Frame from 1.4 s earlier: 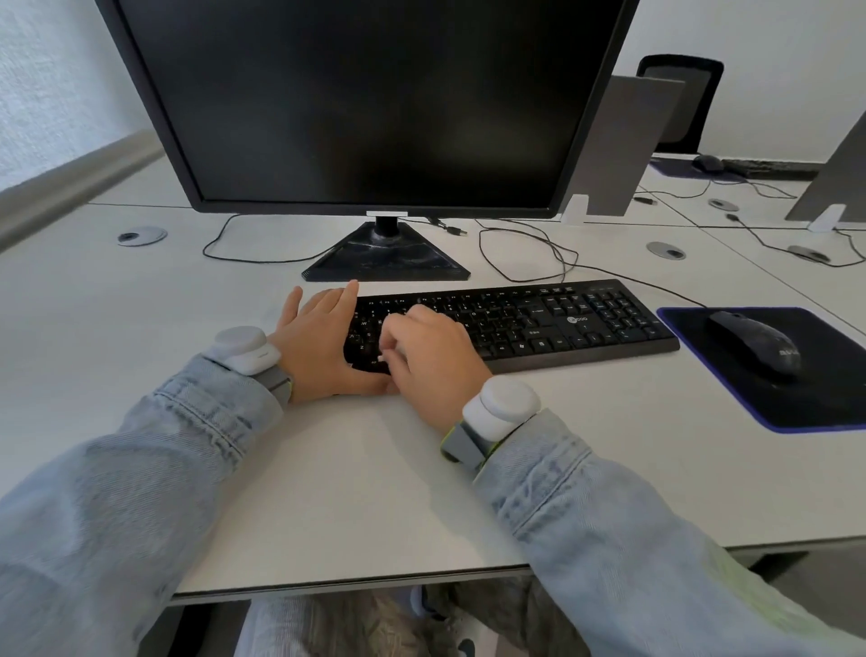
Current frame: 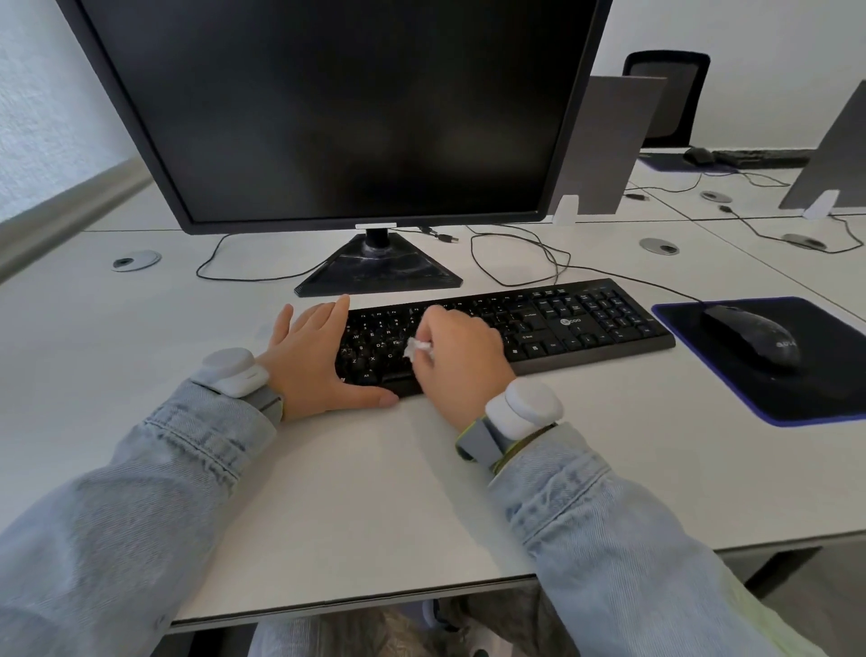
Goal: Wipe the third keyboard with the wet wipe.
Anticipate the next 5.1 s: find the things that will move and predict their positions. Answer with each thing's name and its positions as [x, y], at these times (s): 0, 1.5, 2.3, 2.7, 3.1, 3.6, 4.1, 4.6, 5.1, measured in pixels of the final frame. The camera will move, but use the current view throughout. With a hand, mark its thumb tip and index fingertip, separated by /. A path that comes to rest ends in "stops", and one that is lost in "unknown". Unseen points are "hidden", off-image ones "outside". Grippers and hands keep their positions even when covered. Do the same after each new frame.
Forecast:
white wet wipe: [414, 348] [353, 368] [351, 342] [348, 352] [335, 333] [386, 329] [326, 333] [391, 324] [451, 315]
left hand: [396, 397]/[348, 294] [332, 414]/[303, 296] [344, 415]/[308, 295] [345, 412]/[313, 290] [341, 412]/[312, 294] [336, 408]/[310, 292] [336, 410]/[312, 292] [335, 408]/[319, 302] [337, 408]/[316, 292]
right hand: [419, 340]/[423, 341] [362, 360]/[364, 370] [358, 323]/[360, 337] [353, 339]/[358, 346] [340, 308]/[340, 317] [395, 317]/[399, 327] [330, 321]/[335, 324] [308, 321]/[307, 324] [460, 302]/[465, 301]

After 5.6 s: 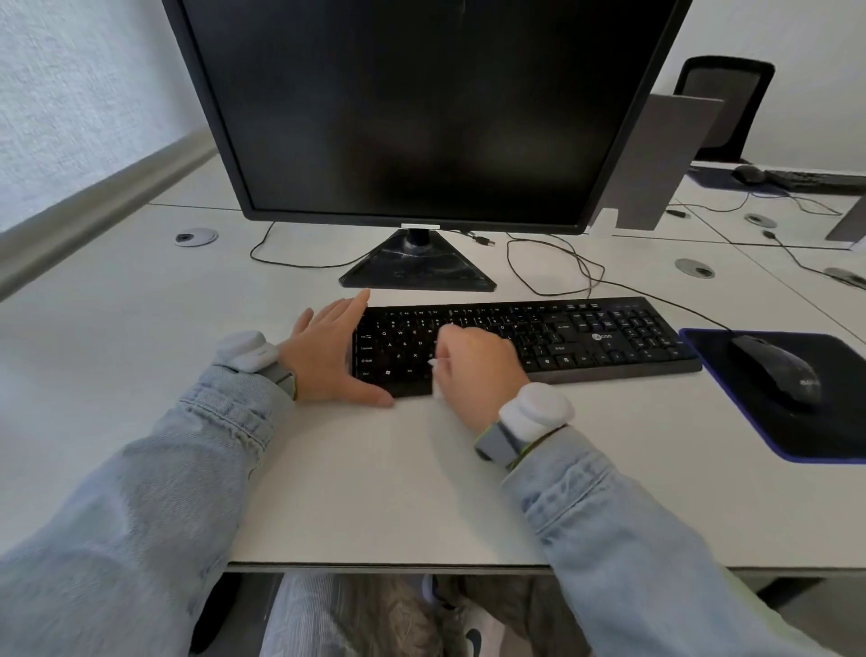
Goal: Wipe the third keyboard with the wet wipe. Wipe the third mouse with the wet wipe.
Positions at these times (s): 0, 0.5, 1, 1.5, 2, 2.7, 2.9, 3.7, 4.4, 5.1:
white wet wipe: [434, 370] [450, 336] [435, 340] [451, 337] [401, 381] [570, 381] [628, 376] [492, 395] [843, 340] [769, 336]
left hand: [397, 400]/[368, 287] [399, 399]/[367, 290] [397, 400]/[366, 290] [398, 400]/[367, 290] [413, 405]/[385, 285] [544, 390]/[528, 278] [571, 386]/[553, 278] [561, 331]/[533, 278] [631, 384]/[595, 283] [804, 400]/[744, 306]
right hand: [442, 355]/[442, 357] [461, 324]/[458, 335] [437, 331]/[443, 338] [459, 324]/[461, 328] [410, 368]/[411, 368] [588, 374]/[584, 377] [645, 373]/[642, 373] [504, 377]/[504, 374] [858, 313]/[856, 319] [781, 333]/[758, 327]

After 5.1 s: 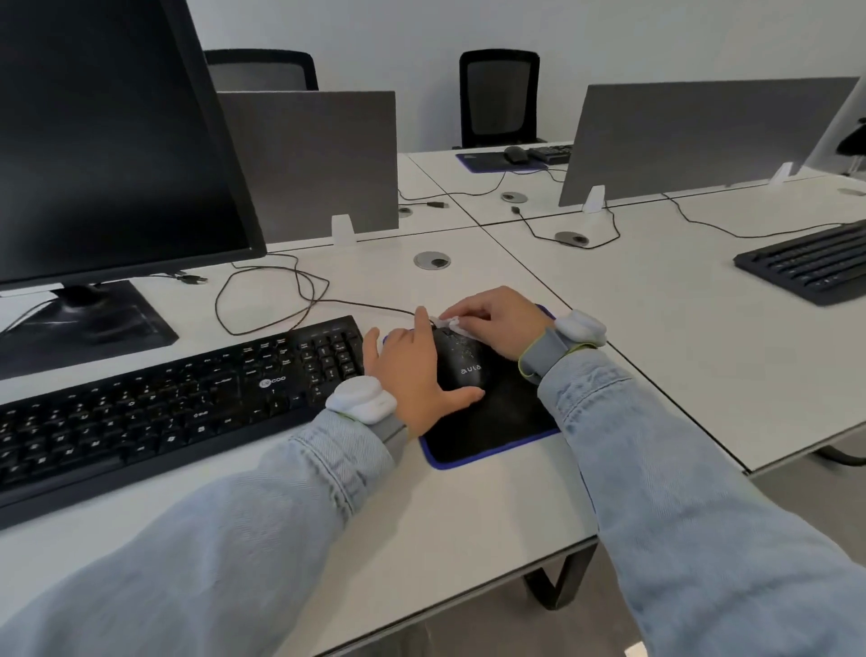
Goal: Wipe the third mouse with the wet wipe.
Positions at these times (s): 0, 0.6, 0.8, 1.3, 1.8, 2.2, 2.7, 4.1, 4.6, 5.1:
white wet wipe: [453, 325] [484, 333] [448, 318] [466, 328] [460, 364] [446, 351] [470, 328] [443, 373] [482, 320] [497, 398]
left hand: [483, 386]/[420, 302] [483, 387]/[419, 303] [482, 388]/[415, 301] [482, 386]/[413, 302] [482, 389]/[417, 332] [481, 387]/[420, 330] [479, 380]/[443, 351] [462, 419]/[440, 369] [498, 392]/[479, 337] [479, 390]/[477, 340]
right hand: [461, 321]/[444, 318] [492, 311]/[470, 306] [456, 309]/[437, 310] [470, 307]/[447, 308] [468, 351]/[437, 357] [447, 340]/[426, 344] [475, 320]/[454, 320] [450, 395]/[448, 396] [476, 304]/[474, 307] [490, 376]/[500, 381]

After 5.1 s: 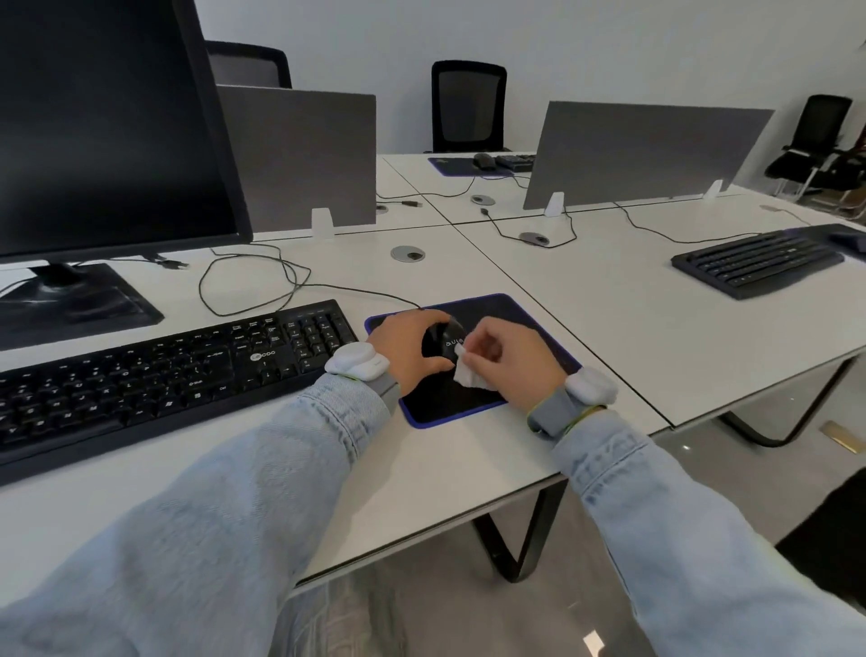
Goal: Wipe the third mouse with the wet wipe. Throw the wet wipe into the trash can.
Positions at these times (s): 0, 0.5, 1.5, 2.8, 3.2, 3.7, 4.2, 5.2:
white wet wipe: [468, 368] [453, 361] [420, 315] [620, 264] outside hidden hidden hidden
left hand: [452, 364]/[450, 321] [395, 351]/[440, 323] [422, 376]/[419, 338] [610, 267]/[594, 260] outside unknown
right hand: [462, 350]/[471, 354] [462, 348]/[461, 348] [422, 313]/[421, 321] [651, 247]/[648, 262] outside unknown

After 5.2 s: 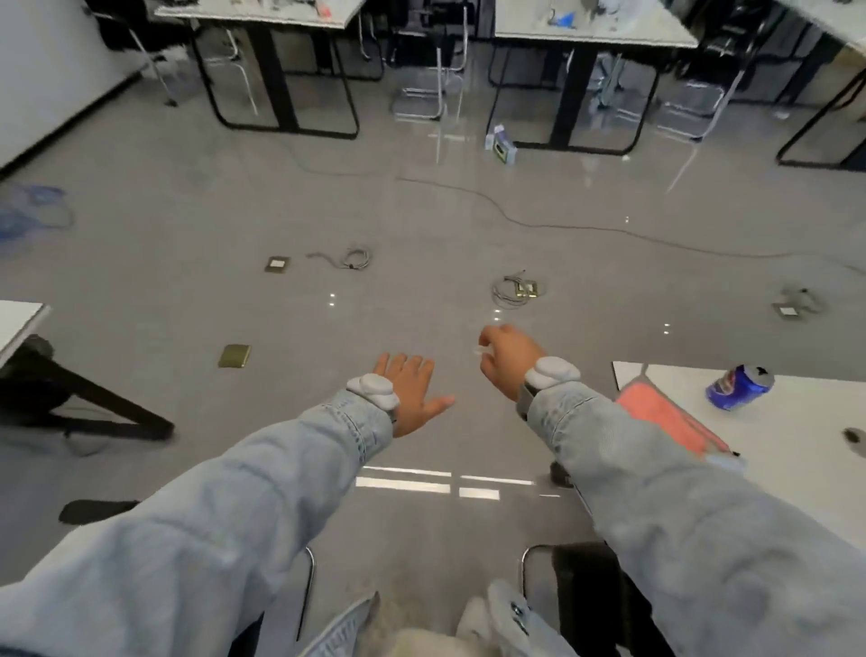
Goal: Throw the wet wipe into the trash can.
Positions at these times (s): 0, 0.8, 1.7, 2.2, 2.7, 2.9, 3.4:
white wet wipe: [483, 352] [269, 156] [17, 91] outside outside outside outside
left hand: [450, 395]/[428, 359] [249, 177]/[231, 178] [18, 106]/outside outside outside outside outside
right hand: [488, 352]/[486, 343] [271, 156]/[270, 154] [20, 89]/[20, 90] outside outside outside outside

